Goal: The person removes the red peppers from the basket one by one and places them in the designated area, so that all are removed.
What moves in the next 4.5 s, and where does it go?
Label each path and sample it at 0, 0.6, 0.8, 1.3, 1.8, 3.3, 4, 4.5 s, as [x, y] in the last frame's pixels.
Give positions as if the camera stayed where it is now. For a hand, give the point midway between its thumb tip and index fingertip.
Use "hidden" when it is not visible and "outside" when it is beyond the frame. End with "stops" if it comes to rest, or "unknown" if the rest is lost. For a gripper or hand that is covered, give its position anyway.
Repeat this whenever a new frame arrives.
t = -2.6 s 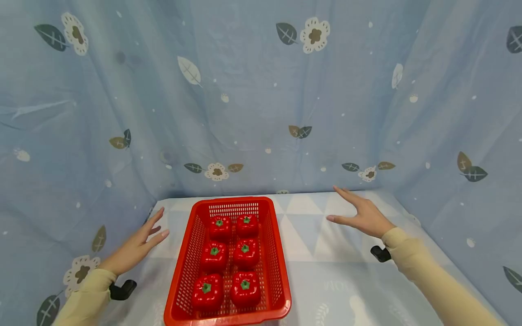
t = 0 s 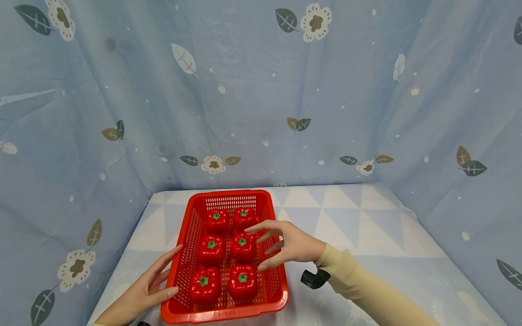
red bell pepper: [242, 283] [242, 283] [242, 283] [242, 283] [242, 283] [242, 282] [244, 278] [245, 269]
right hand: [249, 248] [242, 259] [241, 264] [236, 274] [235, 280] [233, 283] [235, 278] [237, 268]

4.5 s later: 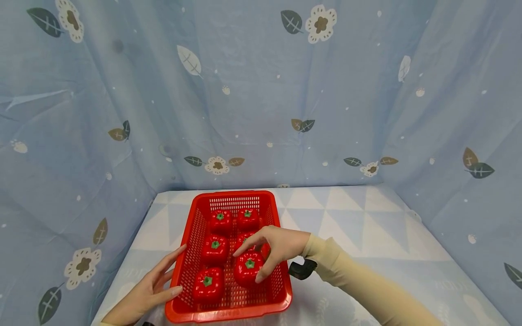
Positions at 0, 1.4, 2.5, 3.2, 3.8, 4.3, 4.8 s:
red bell pepper: [250, 269] [275, 210] [298, 198] [299, 205] [300, 209] stops
right hand: [241, 268] [269, 208] [293, 193] [293, 199] [295, 202] stops

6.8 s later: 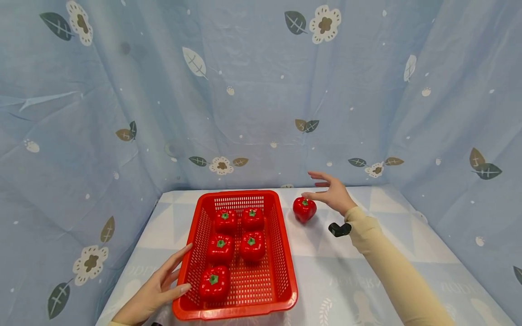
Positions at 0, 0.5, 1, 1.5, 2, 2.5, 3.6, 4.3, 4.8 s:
right hand: [304, 184] [291, 182] [272, 194] [255, 208] [246, 220] [243, 230] [242, 245] stops

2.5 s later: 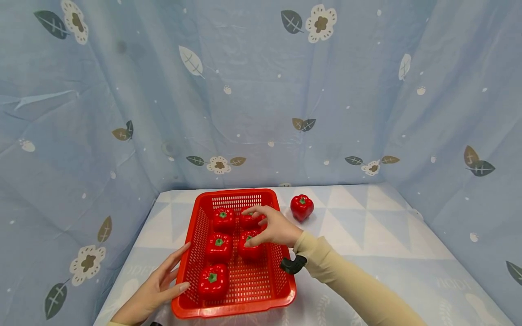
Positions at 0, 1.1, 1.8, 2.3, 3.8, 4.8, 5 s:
red bell pepper: [250, 245] [250, 245] [249, 245] [248, 244] [246, 237] [251, 226] [252, 224]
right hand: [241, 229] [240, 243] [239, 245] [238, 245] [237, 237] [240, 226] [242, 224]

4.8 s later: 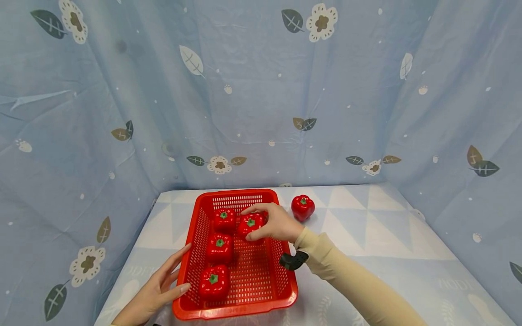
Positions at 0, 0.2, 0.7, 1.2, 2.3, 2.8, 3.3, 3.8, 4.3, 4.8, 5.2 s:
red bell pepper: [251, 226] [253, 224] [260, 218] [270, 211] [297, 195] [312, 195] [324, 199] [328, 206] [328, 212] [326, 217] [326, 217]
right hand: [241, 227] [243, 225] [249, 219] [258, 210] [288, 190] [304, 189] [316, 192] [321, 200] [322, 205] [320, 211] [320, 211]

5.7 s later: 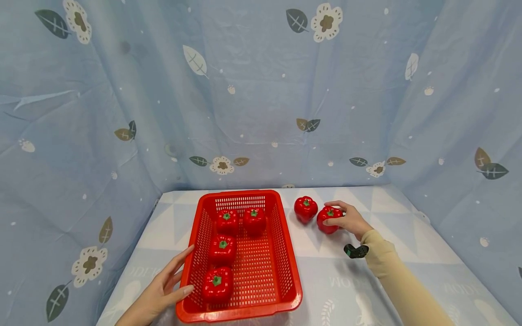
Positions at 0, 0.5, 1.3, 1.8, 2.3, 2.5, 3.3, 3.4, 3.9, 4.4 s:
right hand: [323, 213] [324, 212] [327, 208] [333, 196] [329, 188] [325, 184] [300, 181] [298, 181] [281, 186] [263, 195]

